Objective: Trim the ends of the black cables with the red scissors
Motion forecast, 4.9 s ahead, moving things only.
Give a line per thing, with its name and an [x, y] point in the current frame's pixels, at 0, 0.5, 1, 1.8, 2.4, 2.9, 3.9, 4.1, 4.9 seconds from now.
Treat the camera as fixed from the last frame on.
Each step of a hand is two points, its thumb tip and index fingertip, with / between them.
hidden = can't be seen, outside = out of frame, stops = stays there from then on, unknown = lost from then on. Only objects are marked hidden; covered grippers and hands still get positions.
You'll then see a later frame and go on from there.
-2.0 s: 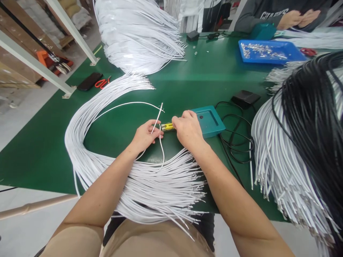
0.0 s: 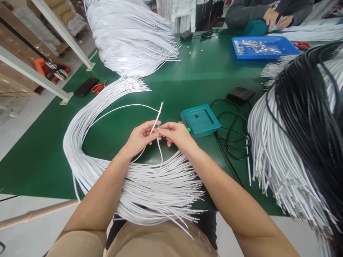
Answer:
single white cable: [160, 150] [160, 150] [159, 150] [159, 151] [160, 150] [160, 150] [157, 142] hidden hidden
single white cable: [154, 126] [153, 125] [154, 126] [152, 125] [153, 126] [155, 128] [150, 122] [152, 125] [159, 143]
left hand: [161, 134]/[161, 123] [160, 134]/[160, 123] [159, 135]/[161, 124] [158, 133]/[158, 123] [159, 132]/[158, 124] [161, 134]/[159, 126] [157, 131]/[156, 127] [154, 126]/[157, 126] [162, 135]/[161, 122]
right hand: [157, 130]/[159, 131] [165, 125]/[166, 127] [164, 125]/[162, 132] [170, 125]/[167, 125] [172, 126]/[169, 126] [171, 125]/[169, 127] [151, 166]/[151, 169] [150, 160]/[155, 163] [166, 119]/[165, 127]

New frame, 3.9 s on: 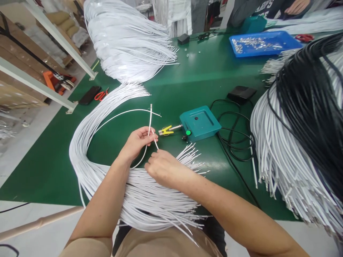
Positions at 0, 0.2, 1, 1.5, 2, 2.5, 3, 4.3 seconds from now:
single white cable: [150, 127] [151, 130] [158, 147] [157, 149] stops
left hand: [157, 135]/[156, 131] [153, 131]/[156, 131] [161, 139]/[160, 126] [162, 140]/[162, 132] [163, 138]/[165, 140] [161, 137]/[164, 140] [162, 136]/[164, 138] [161, 139]/[159, 130]
right hand: [152, 170]/[152, 173] [150, 165]/[156, 168] [163, 123]/[163, 131] [164, 126]/[162, 130] [165, 121]/[159, 129] [163, 123]/[159, 130] [161, 126]/[158, 129] [174, 129]/[170, 132]

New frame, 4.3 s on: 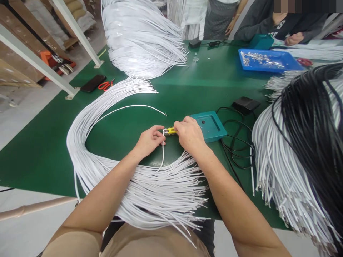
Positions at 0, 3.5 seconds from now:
bundle of white cables: [86, 164] [63, 184]
left hand: [166, 138]/[165, 129] [76, 147]/[65, 146]
right hand: [181, 129]/[176, 132] [107, 204]/[119, 173]

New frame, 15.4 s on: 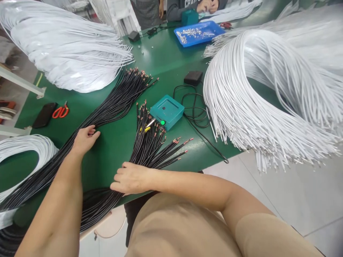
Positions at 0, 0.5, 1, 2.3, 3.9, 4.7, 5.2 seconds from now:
red scissors: [61, 111] [61, 111] [61, 111] [61, 111] [66, 104] [174, 161] [195, 157]
bundle of black cables: [67, 178] [81, 187] [83, 192] [84, 165] [91, 154] stops
teal tester box with yellow clip: [167, 111] [167, 111] [164, 115] [186, 106] [190, 105] stops
left hand: [102, 130]/[96, 126] [125, 194]/[115, 169] [125, 192]/[119, 175] [120, 149]/[110, 139] [62, 101]/[74, 107] [147, 183]/[151, 177] [117, 178]/[118, 174]
right hand: [121, 195]/[120, 186] [136, 173]/[132, 164] [169, 122]/[157, 100] [186, 120]/[178, 96] [165, 146]/[169, 151] [179, 154]/[163, 164] [186, 155]/[194, 158]

